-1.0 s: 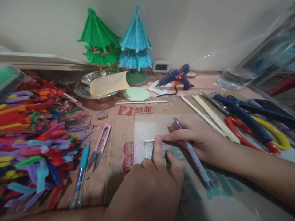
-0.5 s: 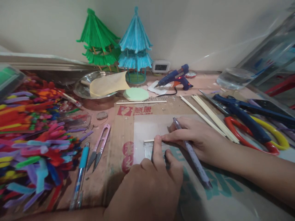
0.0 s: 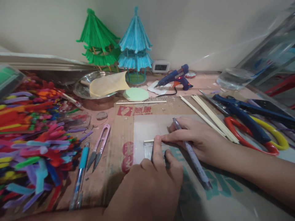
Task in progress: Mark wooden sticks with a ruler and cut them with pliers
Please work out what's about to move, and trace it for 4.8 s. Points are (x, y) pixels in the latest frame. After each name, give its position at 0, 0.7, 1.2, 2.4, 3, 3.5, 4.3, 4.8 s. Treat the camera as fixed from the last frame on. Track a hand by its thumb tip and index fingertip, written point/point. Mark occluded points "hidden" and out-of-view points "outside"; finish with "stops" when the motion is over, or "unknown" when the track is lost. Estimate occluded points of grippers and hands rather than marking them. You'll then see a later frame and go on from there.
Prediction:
purple pen: (192, 153) (191, 153) (192, 154) (255, 128) (241, 129) (241, 133) (242, 136) (243, 136)
thin wooden stick: (162, 139) (162, 139) (162, 139) (169, 136) (163, 137) stops
left hand: (161, 172)/(164, 155) (157, 172)/(164, 156) (156, 172)/(164, 156) (147, 170)/(165, 151) stops
right hand: (169, 141)/(160, 142) (169, 141)/(161, 142) (169, 141)/(160, 142) (186, 125)/(192, 127) (185, 125)/(201, 134) (184, 127)/(197, 136) stops

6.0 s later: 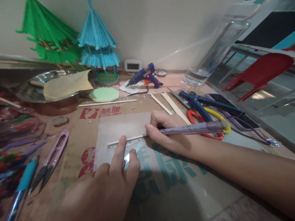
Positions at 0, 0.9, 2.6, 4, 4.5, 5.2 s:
purple pen: (189, 129) (189, 129) (188, 127) (189, 142) (190, 143) (175, 142)
thin wooden stick: (131, 139) (131, 139) (135, 139) (135, 139) (135, 139) (121, 142)
left hand: (108, 179)/(132, 156) (107, 180)/(132, 156) (114, 174)/(132, 152) unknown
right hand: (145, 126)/(157, 133) (145, 126)/(157, 134) (151, 127)/(151, 128) (154, 132)/(156, 137) (153, 134)/(156, 137) (147, 132)/(146, 134)

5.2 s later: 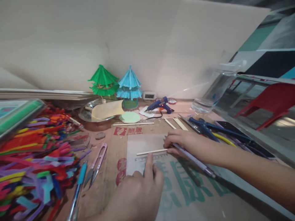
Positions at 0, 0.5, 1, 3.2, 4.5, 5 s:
purple pen: (193, 159) (148, 130) (196, 123) (223, 174) (283, 150) (258, 143)
thin wooden stick: (154, 152) (126, 126) (133, 126) stops
thin wooden stick: hidden hidden hidden (167, 146) (199, 128) (197, 128)
left hand: (143, 183)/(153, 170) (142, 185)/(152, 170) (135, 183)/(156, 170) (137, 159)/(146, 154) (168, 165)/(171, 167) (170, 165)/(173, 173)
right hand: (168, 148)/(167, 151) (140, 125)/(139, 127) (181, 121)/(182, 123) (179, 158)/(167, 161) (211, 114)/(196, 129) (205, 116)/(190, 129)

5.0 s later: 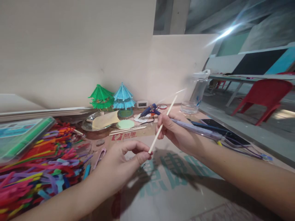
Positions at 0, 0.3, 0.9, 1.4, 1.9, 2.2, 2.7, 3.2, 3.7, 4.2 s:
purple pen: (193, 128) (194, 127) (189, 137) (170, 145) (174, 141) (204, 121) (184, 194) (188, 199) (183, 184) (184, 153)
thin wooden stick: (163, 124) (162, 124) (158, 130) (155, 130) (159, 126) (188, 100) (167, 158) (169, 163) (161, 151) (161, 147)
yellow sandpaper sheet: (106, 121) (106, 121) (106, 121) (105, 120) (108, 116) (142, 161) (142, 165) (144, 165) (144, 165) (148, 168)
left hand: (148, 152)/(151, 159) (144, 153)/(151, 157) (147, 161)/(150, 165) (104, 131)/(106, 123) (111, 118)/(110, 117) (139, 176)/(147, 162) (154, 194)/(152, 192) (157, 191)/(152, 194) (156, 194)/(152, 194) (150, 174)/(153, 179)
right hand: (163, 115)/(159, 126) (162, 117)/(161, 126) (158, 124)/(156, 134) (150, 134)/(150, 140) (154, 128)/(155, 136) (174, 105)/(173, 112) (156, 175)/(159, 181) (157, 178)/(159, 186) (153, 169)/(159, 174) (159, 150)/(158, 156)

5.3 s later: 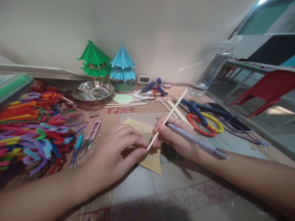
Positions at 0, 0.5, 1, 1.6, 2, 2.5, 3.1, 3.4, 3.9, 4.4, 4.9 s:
purple pen: (195, 140) (195, 150) (197, 142) (195, 151) (197, 142) (194, 144) (196, 149) (195, 151) (195, 150) (197, 143) (194, 151)
left hand: (147, 149)/(148, 152) (138, 151)/(142, 157) (143, 161)/(137, 169) (139, 146)/(140, 152) (144, 155)/(142, 155) (143, 148)/(144, 152) (141, 146)/(144, 150) (141, 147)/(143, 150) (130, 144)/(134, 150) (144, 148)/(144, 150) (140, 146)/(142, 149)
right hand: (159, 128)/(156, 131) (156, 133)/(155, 138) (160, 130)/(157, 136) (156, 138)/(156, 145) (163, 130)/(156, 135) (162, 131)/(156, 136) (160, 130)/(156, 136) (158, 132)/(156, 136) (160, 134)/(156, 138) (162, 130)/(157, 134) (157, 130)/(157, 133)

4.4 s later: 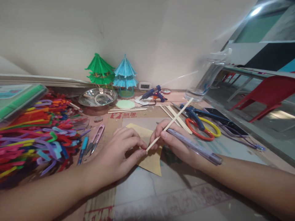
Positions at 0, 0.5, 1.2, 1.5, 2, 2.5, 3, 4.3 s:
purple pen: (193, 145) (189, 152) (177, 170) (175, 169) (175, 171) (172, 167) (171, 164) (186, 136)
thin wooden stick: (169, 125) (168, 125) (154, 148) (160, 136) (159, 137) (156, 137) (158, 134) (163, 124)
left hand: (145, 150)/(146, 153) (141, 149)/(143, 152) (144, 157)/(143, 151) (143, 157)/(142, 152) (143, 157)/(142, 152) (139, 158)/(141, 152) (141, 158)/(142, 152) (144, 145)/(145, 155)
right hand: (161, 134)/(157, 138) (157, 134)/(157, 137) (150, 146)/(153, 153) (152, 145)/(153, 149) (153, 145)/(153, 150) (149, 146)/(151, 150) (152, 144)/(152, 148) (158, 127)/(155, 130)

